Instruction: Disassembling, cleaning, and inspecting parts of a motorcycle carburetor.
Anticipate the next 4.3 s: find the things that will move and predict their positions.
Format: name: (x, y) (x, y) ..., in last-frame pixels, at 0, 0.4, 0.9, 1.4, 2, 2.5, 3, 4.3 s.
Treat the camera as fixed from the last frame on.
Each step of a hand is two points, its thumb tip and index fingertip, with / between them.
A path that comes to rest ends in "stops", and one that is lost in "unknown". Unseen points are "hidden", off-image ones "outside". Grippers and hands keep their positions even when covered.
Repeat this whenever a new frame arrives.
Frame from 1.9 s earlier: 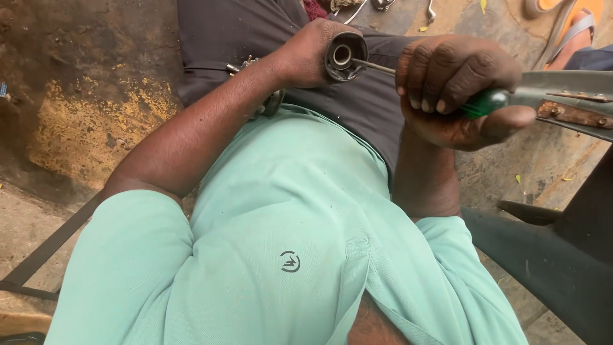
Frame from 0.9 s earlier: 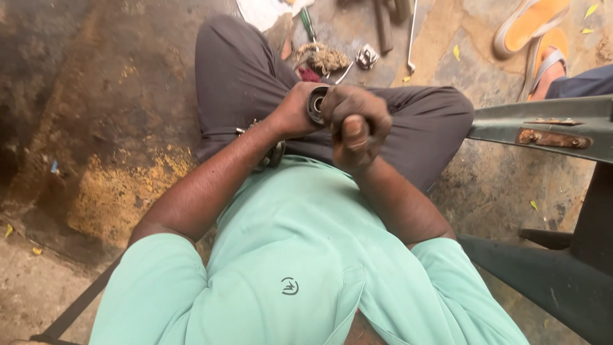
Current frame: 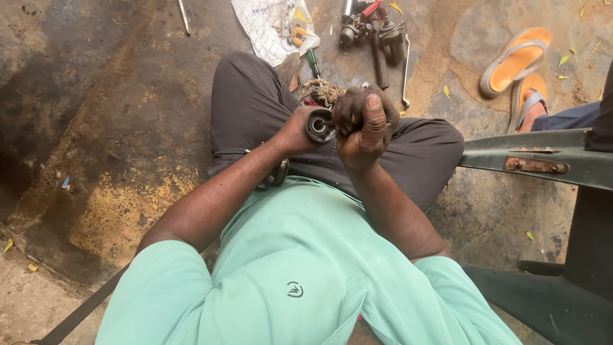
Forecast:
green-handled screwdriver: (337, 123) (343, 120) (343, 118) (331, 120) (344, 143) (374, 117) (346, 140) (345, 144)
black rubber diaphragm with slide piston: (320, 126) (318, 125) (318, 122) (314, 122) (320, 106) (331, 114) (333, 122) (338, 129)
left hand: (333, 134)/(332, 124) (333, 134)/(330, 124) (332, 131)/(328, 121) (330, 132)/(327, 121) (342, 120)/(333, 102) (355, 128)/(347, 104) (359, 134)/(357, 109) (356, 128)/(359, 118)
right hand: (377, 98)/(363, 118) (389, 92)/(370, 113) (392, 91)/(372, 111) (356, 102)/(349, 117) (356, 105)/(354, 107) (395, 84)/(386, 81) (338, 112)/(333, 112) (342, 107)/(336, 108)

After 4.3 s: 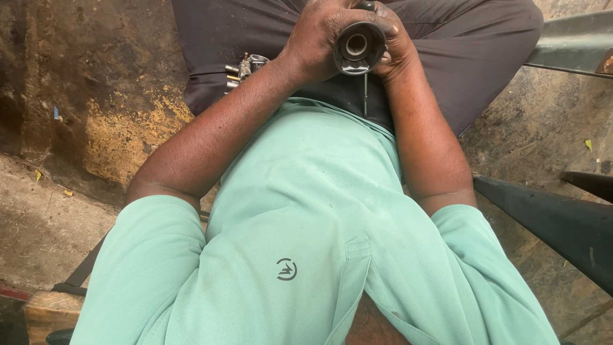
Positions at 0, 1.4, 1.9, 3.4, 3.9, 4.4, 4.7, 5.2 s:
green-handled screwdriver: (366, 69) (364, 71) (376, 52) (398, 35) (406, 37) (332, 29) (275, 23) (262, 42)
black rubber diaphragm with slide piston: (358, 47) (354, 49) outside outside outside outside (246, 26) (221, 47)
silver carburetor body: (246, 74) (246, 74) (246, 74) (288, 51) (273, 32) (234, 27) (230, 42) (228, 44)
left hand: (384, 45)/(390, 29) (377, 52)/(388, 27) outside (271, 52)/outside outside outside (212, 8)/(231, 1) (211, 9)/(233, 5)
right hand: (367, 12)/(358, 14) (365, 13)/(355, 18) (377, 7)/(368, 9) outside outside (305, 16)/outside (240, 57)/(236, 21) (236, 76)/(218, 9)

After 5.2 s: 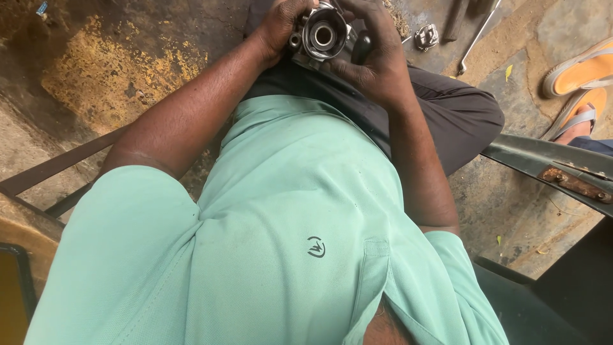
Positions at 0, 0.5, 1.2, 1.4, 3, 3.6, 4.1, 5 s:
green-handled screwdriver: (361, 46) (365, 52) (359, 57) (358, 56) (368, 51) (367, 41) (378, 52) (368, 50)
black rubber diaphragm with slide piston: (325, 35) (326, 36) (339, 31) (341, 30) (316, 35) (322, 37) (334, 57) (327, 57)
silver carburetor body: (316, 36) (316, 40) (318, 35) (319, 34) (314, 37) (319, 34) (343, 36) (332, 52)
left hand: (316, 2)/(331, 8) (311, 4)/(322, 16) (310, 2)/(317, 14) (311, 3)/(317, 13) (293, 3)/(287, 11) (303, 7)/(297, 12) (328, 42)/outside (317, 37)/(321, 32)
right hand: (321, 65)/(342, 3) (338, 37)/(346, 32) (335, 42)/(339, 35) (335, 43)/(341, 36) (343, 40)/(349, 36) (342, 37)/(350, 41) (355, 53)/(364, 46) (347, 52)/(350, 41)

